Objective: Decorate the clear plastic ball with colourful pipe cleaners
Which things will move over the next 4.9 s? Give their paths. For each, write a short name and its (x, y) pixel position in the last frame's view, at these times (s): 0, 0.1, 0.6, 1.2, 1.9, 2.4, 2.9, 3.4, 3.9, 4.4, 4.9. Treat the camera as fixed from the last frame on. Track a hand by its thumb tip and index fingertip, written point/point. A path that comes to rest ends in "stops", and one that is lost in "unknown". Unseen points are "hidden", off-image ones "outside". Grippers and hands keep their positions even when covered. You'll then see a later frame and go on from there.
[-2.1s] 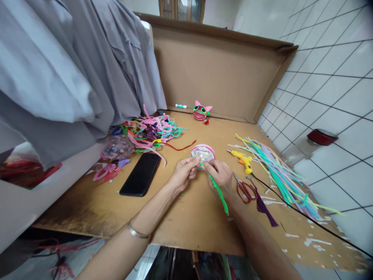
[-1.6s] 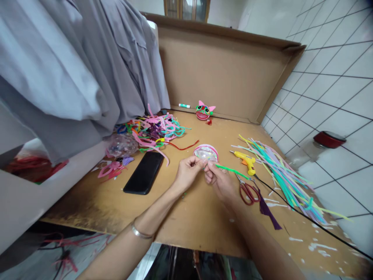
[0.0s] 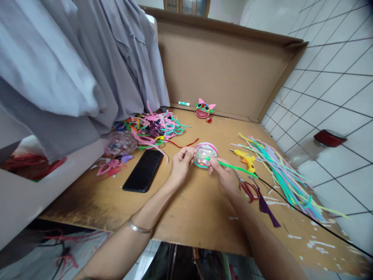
green pipe cleaner: (232, 166) (233, 166) (230, 166) (227, 163) (216, 148) (212, 149) (209, 148) (210, 148) (204, 150) (208, 159) (210, 150)
left hand: (197, 149)/(197, 156) (197, 151)/(198, 152) (204, 161)/(208, 161) (202, 160)/(207, 159) (191, 150)/(195, 150) (189, 150)/(192, 150) (186, 148)/(188, 151) (187, 147)/(188, 152) (184, 151)/(186, 140) (201, 159)/(204, 158) (192, 151)/(193, 150)
right hand: (212, 160)/(208, 169) (214, 159)/(209, 168) (212, 159)/(209, 168) (209, 162)/(206, 167) (224, 153)/(224, 162) (236, 147)/(232, 161) (230, 151)/(229, 157) (231, 150)/(232, 158) (225, 154)/(225, 161) (216, 158)/(217, 165) (227, 152)/(226, 157)

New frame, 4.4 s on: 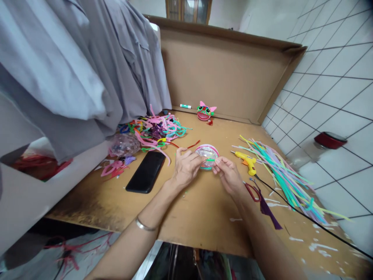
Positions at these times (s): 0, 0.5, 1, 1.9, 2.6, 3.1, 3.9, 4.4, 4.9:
green pipe cleaner: (209, 161) (211, 152) (210, 152) (207, 150) (208, 151) stops
left hand: (202, 160)/(205, 160) (193, 153)/(194, 152) (189, 150)/(191, 149) (194, 155)/(194, 156) (194, 155)/(195, 157) (195, 157)/(195, 158) stops
right hand: (217, 160)/(218, 167) (228, 154)/(226, 159) (227, 157)/(226, 159) (221, 159)/(219, 160) (223, 161)/(221, 162) (222, 162)/(220, 162) (223, 163)/(221, 164) stops

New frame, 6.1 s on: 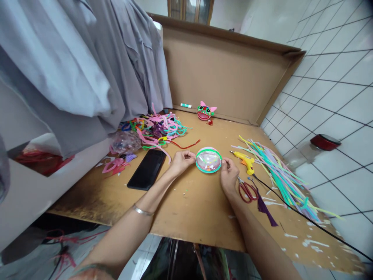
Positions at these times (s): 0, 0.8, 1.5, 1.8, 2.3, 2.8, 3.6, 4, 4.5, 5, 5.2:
green pipe cleaner: (209, 150) (209, 151) (211, 150) (210, 150) (210, 149) (210, 152) (209, 152) (210, 155) (208, 157) stops

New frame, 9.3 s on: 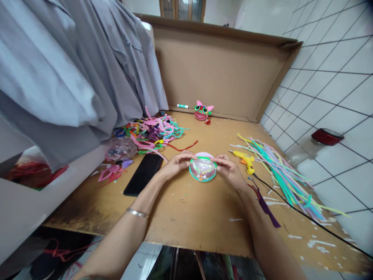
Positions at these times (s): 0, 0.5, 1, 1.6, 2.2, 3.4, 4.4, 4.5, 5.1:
left hand: (193, 164)/(195, 162) (193, 164)/(190, 160) (193, 165)/(189, 163) (192, 167)/(190, 165) (192, 167)/(192, 163) (191, 168)/(192, 162) (197, 161)/(184, 165) (197, 161)/(185, 164) (196, 162)/(197, 154)

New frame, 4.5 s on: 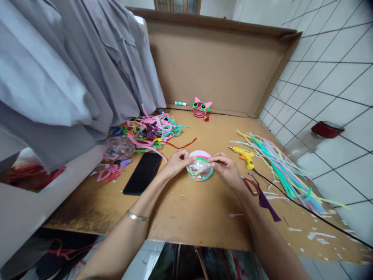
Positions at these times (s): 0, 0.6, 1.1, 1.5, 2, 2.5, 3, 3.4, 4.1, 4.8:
left hand: (196, 158)/(184, 161) (195, 159)/(196, 151) (192, 156)/(194, 150) (191, 156)/(193, 150) (191, 156)/(193, 149) (193, 157)/(195, 150) (193, 158)/(196, 151) (194, 158)/(197, 150) (195, 157)/(194, 153) (190, 158)/(200, 151)
right hand: (211, 164)/(207, 162) (210, 162)/(207, 159) (221, 154)/(220, 165) (212, 171)/(211, 170) (228, 155)/(227, 162) (213, 159)/(210, 158) (231, 156)/(230, 158) (218, 158)/(213, 157) (215, 164)/(211, 165) (217, 163)/(215, 165)

